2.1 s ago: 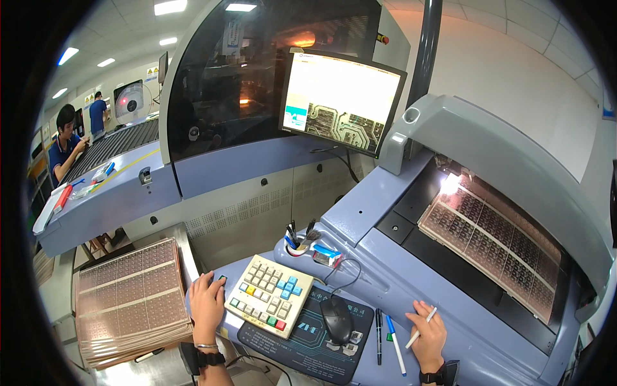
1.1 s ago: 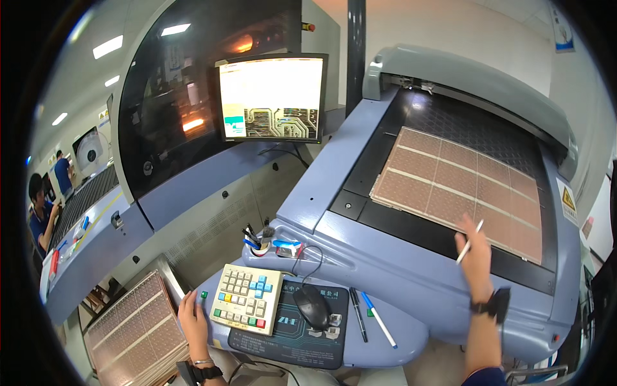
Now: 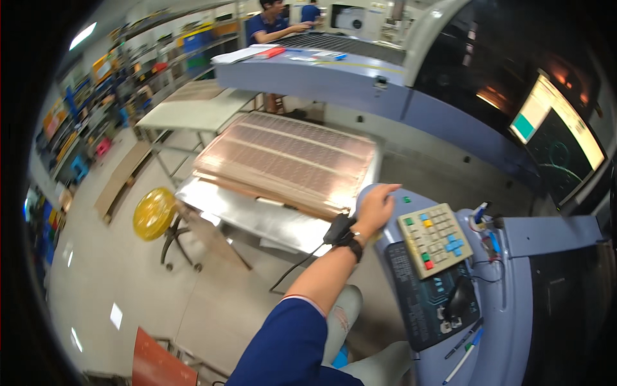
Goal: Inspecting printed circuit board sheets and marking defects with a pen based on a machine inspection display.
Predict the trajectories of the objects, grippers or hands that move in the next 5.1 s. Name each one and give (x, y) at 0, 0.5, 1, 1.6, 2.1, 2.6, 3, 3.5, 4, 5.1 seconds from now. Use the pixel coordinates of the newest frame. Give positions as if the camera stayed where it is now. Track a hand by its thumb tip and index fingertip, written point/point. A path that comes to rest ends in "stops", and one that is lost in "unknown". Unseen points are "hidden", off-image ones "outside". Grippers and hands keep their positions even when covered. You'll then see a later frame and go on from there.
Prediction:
white marking pen: (517, 384) (441, 373) (166, 181) (374, 215) (390, 223) (339, 232) (342, 265) (331, 283) (380, 286) hidden
copper circuit board sheet: (554, 285) (427, 114) (122, 208) (145, 299) (197, 267) (203, 232) stops
copper circuit board sheet: (289, 157) (289, 157) (289, 157) (289, 157) (289, 157) (289, 157) (293, 170) (280, 190) (312, 164) hidden
left hand: (388, 197)/(394, 185) (184, 163)/(256, 150) (88, 302)/(93, 296) (121, 311)/(121, 306) (183, 268)/(179, 260) (231, 194)/(231, 179) (294, 195)/(296, 184) (230, 206)/(233, 204) (238, 208)/(242, 193) (547, 331)/(559, 325)

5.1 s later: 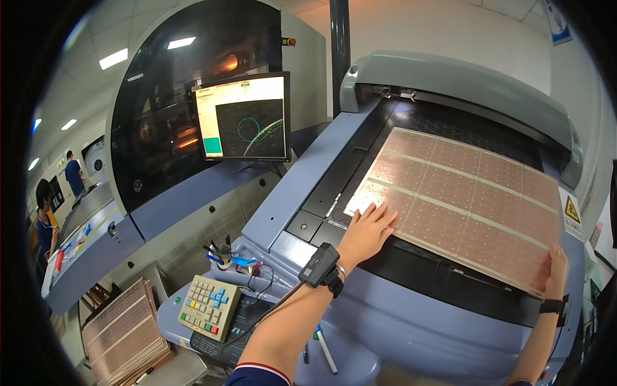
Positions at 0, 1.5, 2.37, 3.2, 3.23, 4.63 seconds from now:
white marking pen: hidden (353, 351) (348, 349) (408, 267) (410, 265) (418, 234)
copper circuit board sheet: (463, 201) (433, 209) (433, 209) (433, 209) (433, 209) (440, 211)
left hand: (387, 232)/(392, 214) (184, 307)/(184, 301) (183, 309)/(182, 300) (185, 309)/(181, 298) (185, 309)/(181, 297) (178, 304)/(180, 280)
right hand: (551, 246)/(549, 245) (344, 344)/(334, 339) (342, 345)/(332, 334) (402, 261)/(396, 250) (404, 258)/(400, 246) (404, 246)/(406, 226)

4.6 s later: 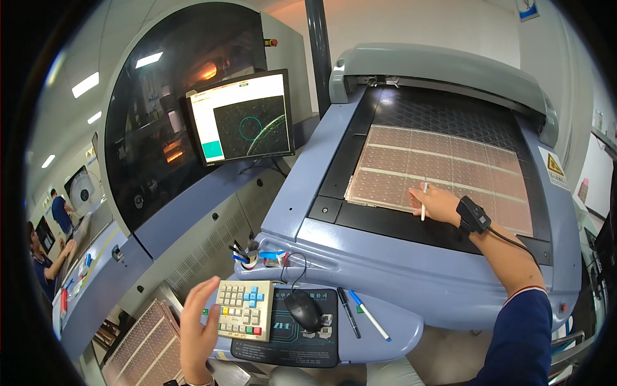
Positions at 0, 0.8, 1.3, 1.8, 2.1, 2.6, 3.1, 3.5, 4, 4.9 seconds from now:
white marking pen: (424, 201) (472, 127) hidden hidden hidden (518, 216) (478, 249) (414, 284) (410, 288) (406, 294)
copper circuit board sheet: (441, 177) (464, 119) (511, 115) (465, 158) (455, 163) (443, 174) (433, 179) stops
left hand: (217, 310)/(217, 283) (283, 313)/(300, 293) (406, 252)/(427, 231) (418, 200)/(415, 179) (411, 198)/(408, 183) (391, 213)/(390, 198) (226, 274)/(224, 261) (209, 315)/(207, 311) stops
right hand: (414, 214)/(413, 196) (468, 127)/(453, 114) (564, 157)/(563, 153) (502, 188)/(500, 184) (545, 198)/(544, 193) (514, 212)/(514, 206) (470, 246)/(467, 231) (407, 284)/(397, 277) (405, 287)/(394, 278) (400, 294)/(389, 289)

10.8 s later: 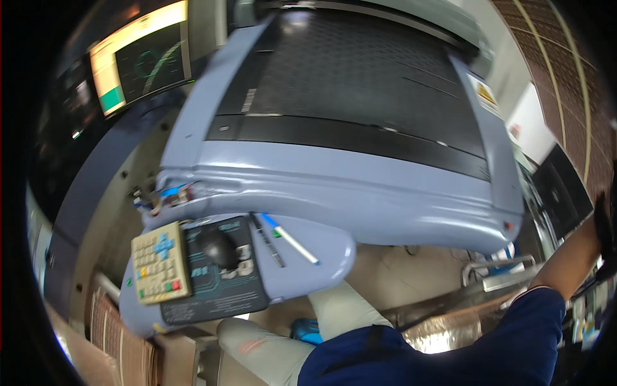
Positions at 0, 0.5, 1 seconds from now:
copper circuit board sheet: hidden (567, 303) (505, 369)

